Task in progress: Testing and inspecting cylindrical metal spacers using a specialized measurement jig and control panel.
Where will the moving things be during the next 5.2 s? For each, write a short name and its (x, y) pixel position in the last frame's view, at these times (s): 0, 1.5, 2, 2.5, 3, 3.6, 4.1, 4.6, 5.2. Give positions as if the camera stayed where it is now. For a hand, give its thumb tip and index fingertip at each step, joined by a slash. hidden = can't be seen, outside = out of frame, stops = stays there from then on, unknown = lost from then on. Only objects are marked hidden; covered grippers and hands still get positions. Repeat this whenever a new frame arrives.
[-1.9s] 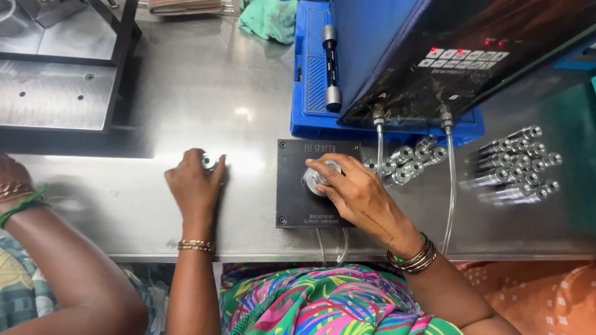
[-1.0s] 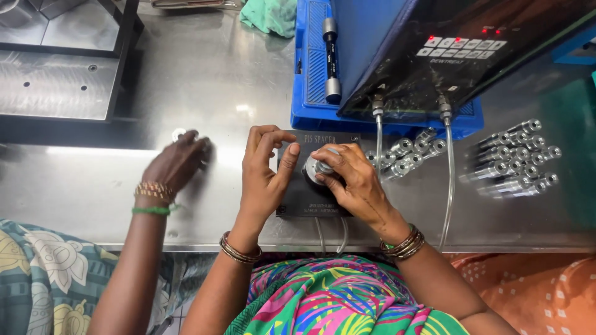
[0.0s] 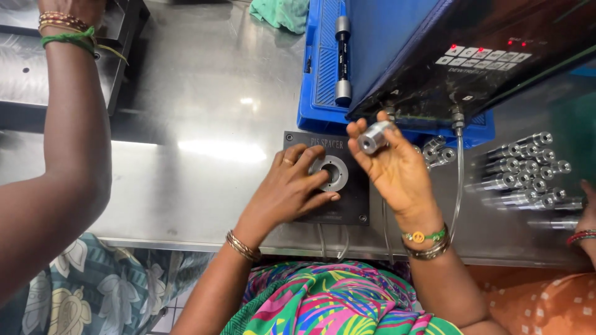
cylindrical metal spacer: (374, 138) (370, 175) (364, 181) (325, 173) (325, 171) (347, 161) (348, 162) (227, 143) (187, 155)
cylindrical metal spacer: hidden hidden hidden hidden hidden (391, 188) (435, 160) (338, 168) (328, 174)
left hand: (335, 194)/(320, 176) (362, 185)/(348, 170) (298, 143)/(299, 171) (281, 149)/(270, 137) (325, 160)/(318, 157) (356, 179)/(352, 152) (359, 175)/(337, 157) (247, 142)/(225, 140) (317, 146)/(300, 133)
right hand: (393, 127)/(384, 114) (376, 193)/(386, 158) (378, 197)/(384, 158) (327, 183)/(328, 153) (382, 155)/(383, 134) (377, 196)/(383, 173) (418, 165)/(433, 132) (326, 180)/(326, 143) (323, 193)/(323, 150)

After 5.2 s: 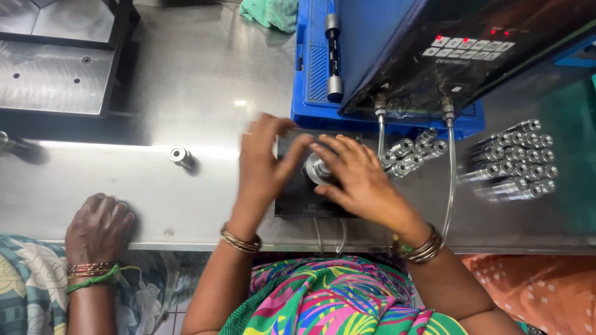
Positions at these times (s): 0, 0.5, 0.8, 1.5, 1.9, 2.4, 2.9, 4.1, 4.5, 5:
cylindrical metal spacer: (322, 167) (349, 159) (353, 160) (321, 120) (201, 144) (191, 139) stops
cylindrical metal spacer: hidden (399, 158) (389, 175) (366, 157) (310, 161) (315, 166) (358, 165) (219, 168) (204, 163) (204, 163)
cylindrical metal spacer: hidden hidden hidden hidden hidden hidden (395, 174) (322, 165) (320, 168) (345, 159)
left hand: (310, 140)/(293, 128) (331, 183)/(347, 172) (354, 170)/(343, 148) (343, 125)/(312, 111) (223, 147)/(201, 148) (336, 151)/(318, 138) (332, 187)/(341, 168) (242, 165)/(223, 167) (239, 136)/(227, 129) (356, 164)/(334, 152)
right hand: (319, 187)/(317, 145) (388, 167)/(390, 147) (377, 182)/(375, 163) (342, 173)/(346, 134) (316, 175)/(306, 143) (351, 157)/(352, 135) (386, 186)/(390, 167) (319, 180)/(306, 150) (315, 183)/(310, 148) (408, 155)/(418, 138)

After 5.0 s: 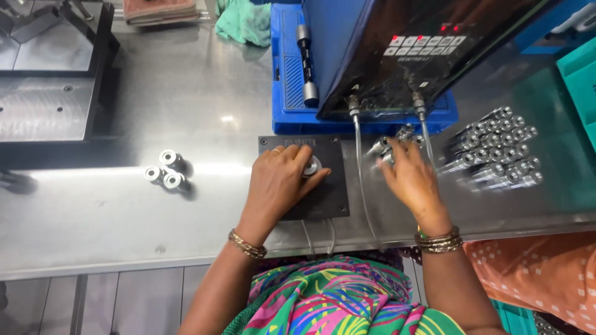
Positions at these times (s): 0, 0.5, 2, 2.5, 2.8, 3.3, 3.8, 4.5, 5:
cylindrical metal spacer: (310, 167) (316, 171) (188, 174) (155, 164) stops
cylindrical metal spacer: hidden (387, 173) (261, 175) (280, 167) (293, 164) (319, 154) (314, 138) (159, 180) (140, 179)
cylindrical metal spacer: hidden hidden hidden hidden hidden (373, 165) (387, 147) (272, 168) (273, 168)
left hand: (325, 171)/(303, 161) (327, 184)/(322, 161) (204, 169)/(187, 169) (169, 157)/(154, 157) (306, 167)/(284, 155) (293, 178)/(318, 168) (329, 155)/(308, 147) (185, 173)/(169, 161) (155, 174)/(138, 164)
right hand: (379, 158)/(387, 141) (374, 176)/(386, 160) (291, 186)/(275, 153) (287, 191)/(282, 154) (383, 136)/(376, 131) (363, 170)/(369, 155) (374, 152)/(382, 127) (286, 183)/(274, 154) (281, 180)/(276, 150)

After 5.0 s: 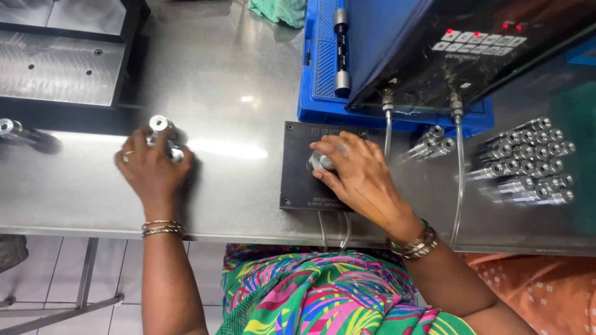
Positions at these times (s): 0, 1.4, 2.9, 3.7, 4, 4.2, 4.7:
cylindrical metal spacer: (175, 154) (141, 162) stops
cylindrical metal spacer: (322, 162) (346, 166) (167, 156) stops
cylindrical metal spacer: hidden (433, 161) (352, 160) (354, 165) (354, 167) (348, 163) (230, 147)
cylindrical metal spacer: hidden hidden hidden (457, 165) (482, 177) (516, 162) (336, 167)
left hand: (184, 149)/(169, 137) (365, 165)/(346, 155) (374, 164)/(348, 148) (366, 175)/(348, 157) (363, 178)/(361, 152) (363, 169)/(345, 151) (250, 144)/(229, 145)
right hand: (318, 174)/(318, 142) (417, 169)/(429, 143) (471, 139)/(477, 131) (435, 159)/(457, 146) (460, 177)/(478, 167) (500, 161)/(524, 139) (335, 183)/(333, 146)

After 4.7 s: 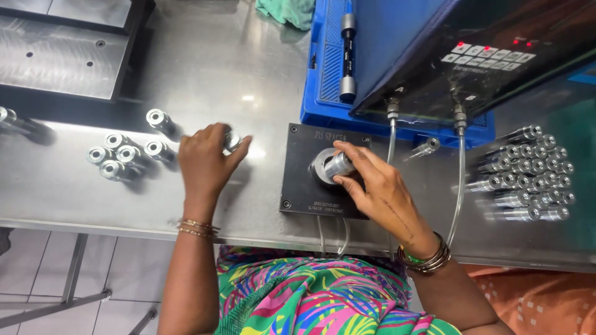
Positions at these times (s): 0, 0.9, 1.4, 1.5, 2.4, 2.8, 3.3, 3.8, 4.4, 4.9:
cylindrical metal spacer: (230, 140) (204, 152) stops
cylindrical metal spacer: (338, 165) (335, 162) (362, 169) (366, 170) (273, 113) (212, 133) stops
cylindrical metal spacer: (426, 148) (426, 148) (433, 151) (434, 151) (434, 167) stops
left hand: (250, 138)/(228, 137) (341, 152)/(318, 135) (343, 187)/(358, 177) (363, 180)/(353, 164) (289, 115)/(265, 116) (305, 144)/(291, 116) (406, 191)/(386, 140) (344, 202)/(343, 168) (340, 198)/(343, 168) (343, 191)/(353, 157)
right hand: (335, 181)/(336, 143) (376, 157)/(383, 132) (418, 157)/(446, 140) (419, 154)/(443, 143) (421, 170)/(439, 154) stops

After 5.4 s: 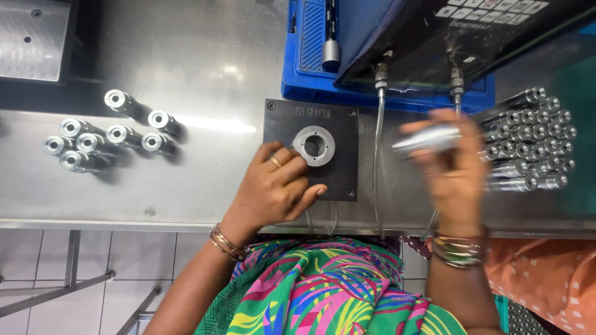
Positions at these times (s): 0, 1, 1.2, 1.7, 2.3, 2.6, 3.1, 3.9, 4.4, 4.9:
cylindrical metal spacer: (428, 140) (321, 148) (327, 145) (322, 151) (321, 148) stops
large bunch of metal spacers: (529, 141) (529, 141) (524, 145) (531, 158) (461, 164) (437, 161) stops
small bunch of metal spacers: hidden hidden hidden hidden (550, 118) (550, 118) (550, 118) (539, 128) (484, 162) (496, 177)
left hand: (322, 190)/(299, 185) (305, 160)/(297, 164) (321, 152)/(315, 152) (317, 141)/(313, 135) stops
right hand: (414, 151)/(434, 118) (353, 158)/(366, 120) (530, 139)/(550, 133) outside/(576, 140) (493, 137)/(468, 129) (480, 125)/(471, 126) (583, 66)/(584, 72) (532, 107)/(529, 111) (471, 135)/(465, 144) (515, 85)/(513, 83)

